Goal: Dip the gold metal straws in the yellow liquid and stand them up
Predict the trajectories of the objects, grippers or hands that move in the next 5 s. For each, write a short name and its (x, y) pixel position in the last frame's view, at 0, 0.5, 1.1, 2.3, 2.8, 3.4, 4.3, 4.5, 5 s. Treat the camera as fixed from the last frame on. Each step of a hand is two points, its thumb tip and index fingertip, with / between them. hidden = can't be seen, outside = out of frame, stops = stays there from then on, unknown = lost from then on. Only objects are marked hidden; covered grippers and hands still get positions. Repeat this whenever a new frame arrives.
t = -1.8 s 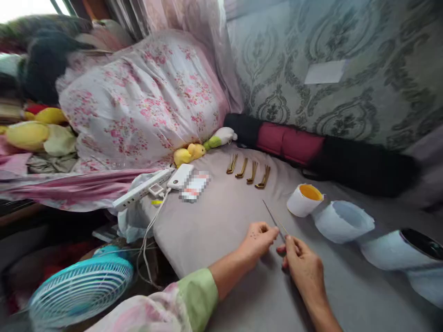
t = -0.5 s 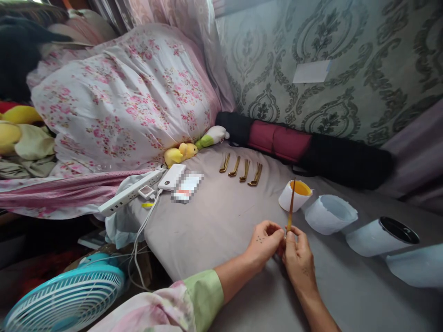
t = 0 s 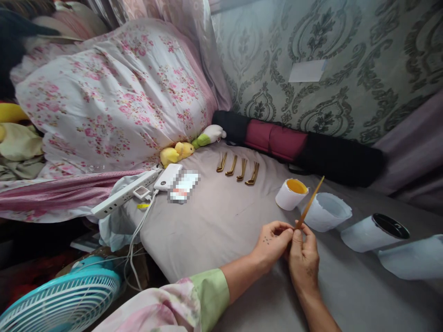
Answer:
gold metal straw: (309, 204) (321, 209) (305, 205) (325, 232) (335, 247) (333, 245) (337, 245) (349, 250) outside
left hand: (295, 231)/(296, 232) (298, 232)/(304, 232) (298, 230)/(302, 232) (303, 249)/(303, 249) (311, 259)/(309, 261) (304, 247)/(301, 250) (299, 241)/(301, 244) (295, 238)/(297, 239) (284, 234)/(288, 231)
right hand: (298, 231)/(298, 224) (302, 233)/(301, 223) (301, 234)/(296, 223) (362, 232)/(341, 228) (389, 236)/(364, 232) (386, 237)/(369, 237) (406, 244)/(386, 244) (435, 253)/(409, 252) outside

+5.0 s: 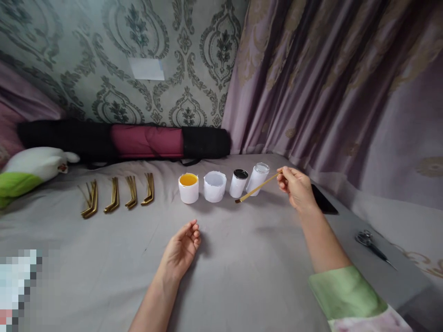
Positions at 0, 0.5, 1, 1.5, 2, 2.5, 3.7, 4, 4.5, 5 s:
gold metal straw: (258, 187) (276, 171) (283, 161) (288, 153) (278, 156) (269, 163) (264, 167) stops
right hand: (283, 166)/(279, 171) (303, 150)/(299, 157) (313, 142)/(308, 148) (316, 135)/(310, 139) (301, 133)/(294, 138) (282, 140)/(279, 145) (269, 154)/(267, 158) (267, 155)/(267, 159) (266, 158)/(266, 161) (266, 159)/(265, 162)

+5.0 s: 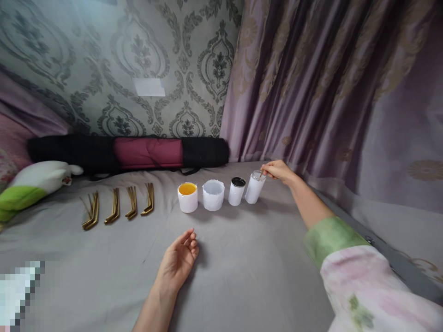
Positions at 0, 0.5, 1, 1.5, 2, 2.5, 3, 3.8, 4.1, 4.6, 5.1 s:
left hand: (191, 236)/(192, 231) (190, 235)/(192, 230) (190, 236)/(192, 232) (190, 238)/(192, 233) (191, 237)/(193, 233) (191, 237)/(193, 232) (192, 237)/(193, 232) (196, 235)/(195, 232) (184, 227)/(183, 226) (151, 206)/(149, 207) (147, 207)/(149, 205)
right hand: (262, 167)/(261, 170) (262, 167)/(262, 169) (266, 168)/(266, 169) (276, 179)/(275, 179) (269, 187)/(269, 190) (255, 200)/(253, 203) (230, 211)/(227, 217) (215, 221)/(213, 225) stops

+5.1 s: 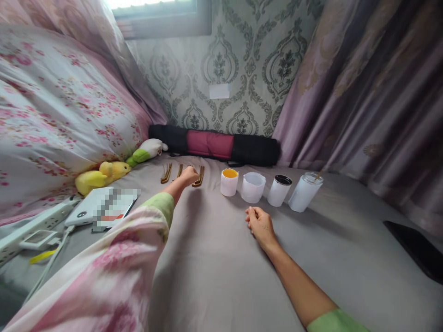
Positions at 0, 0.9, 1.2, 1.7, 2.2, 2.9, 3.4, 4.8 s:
gold metal straw: hidden hidden hidden hidden hidden (204, 179) (206, 183) (226, 175)

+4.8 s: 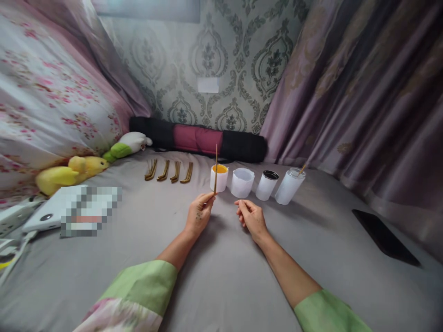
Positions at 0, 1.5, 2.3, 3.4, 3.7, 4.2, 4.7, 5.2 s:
gold metal straw: (216, 170) (248, 192) (247, 197) (250, 198) (250, 199) stops
left hand: (215, 199)/(219, 193) (221, 208)/(229, 204) (219, 211)/(227, 207) (222, 204)/(224, 205) (226, 209)/(230, 209) (231, 214)/(233, 215) stops
right hand: (240, 201)/(235, 204) (238, 204)/(235, 198) (239, 201)/(236, 199) (244, 199)/(241, 199) (245, 200)/(242, 201) (246, 201)/(243, 203) (258, 194)/(254, 197) (271, 186)/(266, 190)

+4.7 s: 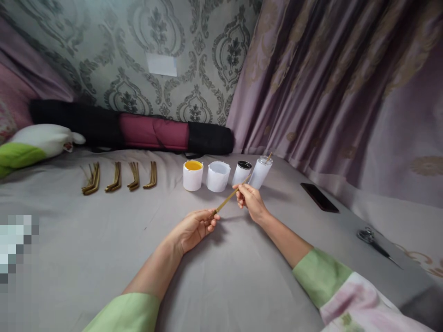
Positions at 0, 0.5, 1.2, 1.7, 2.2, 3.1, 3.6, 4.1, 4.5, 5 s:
gold metal straw: (232, 195) (233, 194) (247, 191) (280, 162) (291, 150) (285, 148) (275, 153) (271, 159) stops
left hand: (215, 212)/(217, 212) (215, 212)/(216, 211) (209, 206)/(214, 207) (205, 205)/(211, 206) stops
right hand: (240, 185)/(235, 189) (251, 176)/(245, 180) (271, 172)/(266, 177) (310, 147)/(306, 151) (322, 134)/(314, 137) (310, 126)/(301, 130) (286, 138)/(280, 142) (276, 148)/(272, 151) (274, 151)/(270, 154) (272, 153)/(270, 155)

